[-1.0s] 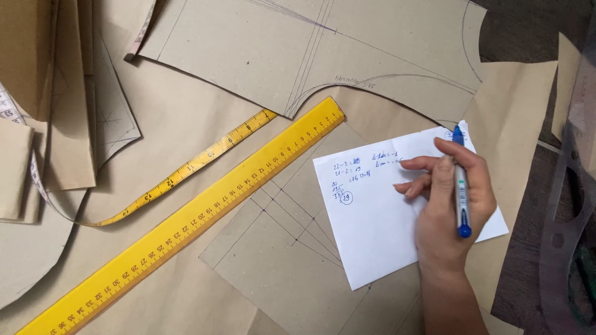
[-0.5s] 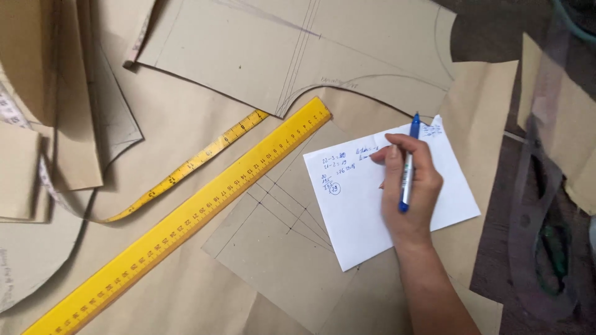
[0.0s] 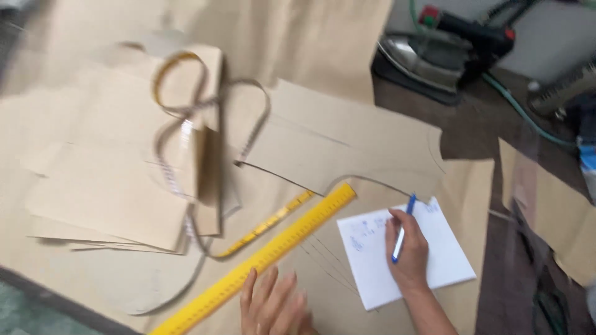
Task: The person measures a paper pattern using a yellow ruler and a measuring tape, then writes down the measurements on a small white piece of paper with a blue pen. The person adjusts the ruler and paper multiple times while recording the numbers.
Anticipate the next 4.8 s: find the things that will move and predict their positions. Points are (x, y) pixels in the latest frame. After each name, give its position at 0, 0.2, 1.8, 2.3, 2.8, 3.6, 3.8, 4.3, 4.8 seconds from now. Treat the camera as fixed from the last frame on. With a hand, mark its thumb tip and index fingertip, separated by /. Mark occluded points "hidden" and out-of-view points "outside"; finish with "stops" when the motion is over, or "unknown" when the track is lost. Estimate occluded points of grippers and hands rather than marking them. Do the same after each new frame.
small white note paper: (404, 253) (404, 253) (404, 253) (386, 236) (386, 236) (379, 240) (380, 240) (421, 216) (487, 207)
blue and white pen: (403, 230) (413, 224) (420, 175) (448, 204) (456, 225) (458, 235) (458, 237) (497, 247) (565, 250)
right hand: (391, 224)/(392, 213) (401, 219)/(404, 207) (401, 179)/(411, 163) (423, 203)/(438, 191) (430, 222)/(446, 213) (429, 231)/(444, 229) (430, 231)/(442, 230) (477, 237)/(482, 233) (548, 237)/(555, 233)

